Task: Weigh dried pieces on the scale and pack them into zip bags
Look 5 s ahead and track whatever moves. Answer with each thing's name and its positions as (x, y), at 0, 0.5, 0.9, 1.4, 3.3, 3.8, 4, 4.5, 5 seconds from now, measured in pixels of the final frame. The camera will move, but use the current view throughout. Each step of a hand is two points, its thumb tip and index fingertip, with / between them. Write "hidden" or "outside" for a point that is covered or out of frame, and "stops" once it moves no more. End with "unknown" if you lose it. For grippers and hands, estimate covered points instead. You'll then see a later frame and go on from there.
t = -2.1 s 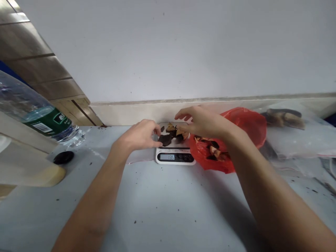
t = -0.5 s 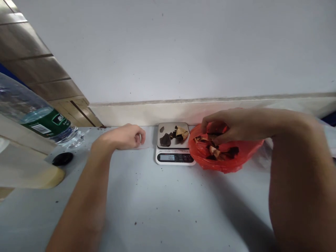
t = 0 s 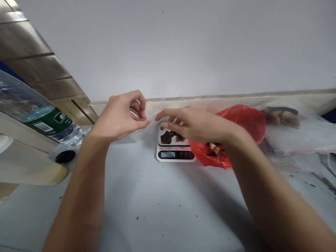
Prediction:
clear zip bag: (141, 127) (145, 127) (159, 122) (141, 133) (146, 136) (148, 132) (148, 130) (145, 126) (144, 132)
portion of dried brown pieces: (171, 137) (171, 137) (171, 137) (169, 137) (176, 124) (167, 118) (163, 114) hidden hidden
left hand: (150, 121)/(142, 113) (148, 118)/(144, 109) (176, 134)/(168, 97) (149, 144)/(145, 127) (158, 148)/(156, 129) (169, 141)/(161, 124) (164, 137)/(161, 119) (158, 134)/(153, 115) (152, 142)/(152, 124)
right hand: (162, 127)/(160, 129) (159, 117)/(164, 131) (161, 112)/(158, 113) (159, 128)/(156, 132) (177, 127)/(169, 125) (162, 131)/(153, 112) (163, 125)/(152, 97) (174, 124)/(170, 118) (176, 131)/(167, 133)

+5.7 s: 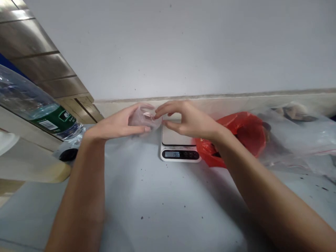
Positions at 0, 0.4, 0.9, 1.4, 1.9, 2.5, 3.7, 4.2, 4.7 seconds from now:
clear zip bag: (144, 120) (180, 128) (186, 127) (175, 129) (170, 124) (171, 124) (298, 125) (326, 127) (326, 127)
portion of dried brown pieces: hidden (180, 145) (181, 144) (175, 141) (163, 139) (165, 138) (288, 105) stops
left hand: (154, 130)/(156, 111) (167, 113)/(163, 113) (166, 102)/(162, 114) (169, 108)/(165, 120) (149, 102)/(143, 111) (146, 102)/(142, 111) (232, 146)/(226, 150) (228, 147)/(213, 151) (187, 147)/(177, 150)
right hand: (166, 123)/(152, 124) (174, 108)/(186, 109) (185, 112)/(192, 103) (170, 110)/(176, 117) (178, 112)/(186, 115) (189, 109)/(197, 113) (292, 132)/(271, 110) (253, 118)/(244, 122) (212, 144)/(216, 150)

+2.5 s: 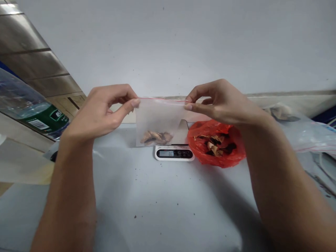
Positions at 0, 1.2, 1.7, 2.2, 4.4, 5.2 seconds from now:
clear zip bag: (160, 122) (282, 125) (303, 125) (303, 125) (288, 131) (270, 127)
portion of dried brown pieces: (156, 137) (274, 106) (273, 105) (272, 104) (256, 115) (226, 121)
left hand: (139, 102)/(134, 110) (222, 145)/(217, 149) (218, 145)/(204, 149) (180, 146)/(170, 149) (207, 151)/(202, 160) (226, 141)/(219, 148)
right hand: (181, 108)/(189, 113) (277, 131)/(259, 111) (241, 117)/(234, 121) (204, 143)/(208, 149) (260, 112)/(263, 113) unknown

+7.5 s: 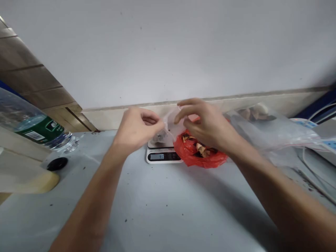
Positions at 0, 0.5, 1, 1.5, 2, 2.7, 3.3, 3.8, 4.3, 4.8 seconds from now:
clear zip bag: (169, 127) (189, 111) (197, 117) (211, 107) (170, 113) (118, 151) (134, 154) stops
clear zip bag: (265, 126) (265, 126) (265, 126) (265, 126) (265, 126) (265, 126) (265, 126) (268, 113) (273, 92) (199, 111)
portion of dried brown pieces: (159, 137) (167, 117) (185, 115) (199, 144) (199, 144) hidden hidden hidden hidden hidden
portion of dark and tan dried pieces: (253, 112) (253, 112) (253, 112) (253, 112) (253, 112) (253, 112) (253, 112) (243, 103) (229, 91) (169, 112)
left hand: (161, 124)/(163, 129) (161, 109)/(158, 99) (193, 106)/(191, 105) (209, 88)/(209, 92) (146, 113)/(143, 116) (118, 146)/(122, 143) (139, 140)/(144, 132) (201, 149)/(204, 153) (204, 107)/(202, 88) (173, 96)/(163, 99)
right hand: (185, 126)/(178, 126) (191, 127)/(182, 92) unknown

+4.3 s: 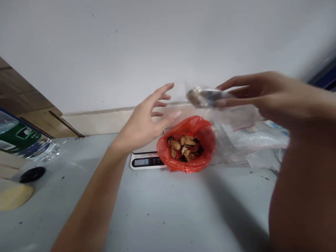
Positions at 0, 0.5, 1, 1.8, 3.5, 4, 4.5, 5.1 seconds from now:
clear zip bag: (223, 105) (158, 123) (157, 132) (154, 132) (189, 124) (198, 117) (187, 108) (149, 109)
portion of dark and tan dried pieces: (202, 97) (144, 119) (150, 133) hidden (185, 136) (191, 129) (188, 149) (188, 149)
left hand: (180, 114)/(180, 94) (152, 101)/(142, 104) (152, 120)/(149, 114) (161, 133)/(156, 143) (188, 108)/(191, 104) (187, 122)/(184, 114) (181, 123)/(174, 111) (136, 94)/(136, 103)
right hand: (206, 109)/(202, 107) (177, 111)/(183, 125) (166, 131)/(178, 132) (157, 132)/(171, 130) unknown

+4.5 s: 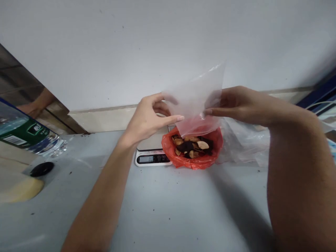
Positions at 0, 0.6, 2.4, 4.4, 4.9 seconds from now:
clear zip bag: (197, 104) (155, 105) (120, 151) (119, 154) hidden
clear zip bag with dried pieces: (261, 130) (261, 130) (261, 130) hidden (193, 124)
left hand: (188, 119)/(180, 107) (143, 90)/(143, 99) (132, 141)/(133, 129) (190, 133)/(187, 134) (171, 96)/(166, 106)
right hand: (200, 116)/(205, 114) (178, 121)/(186, 120) unknown

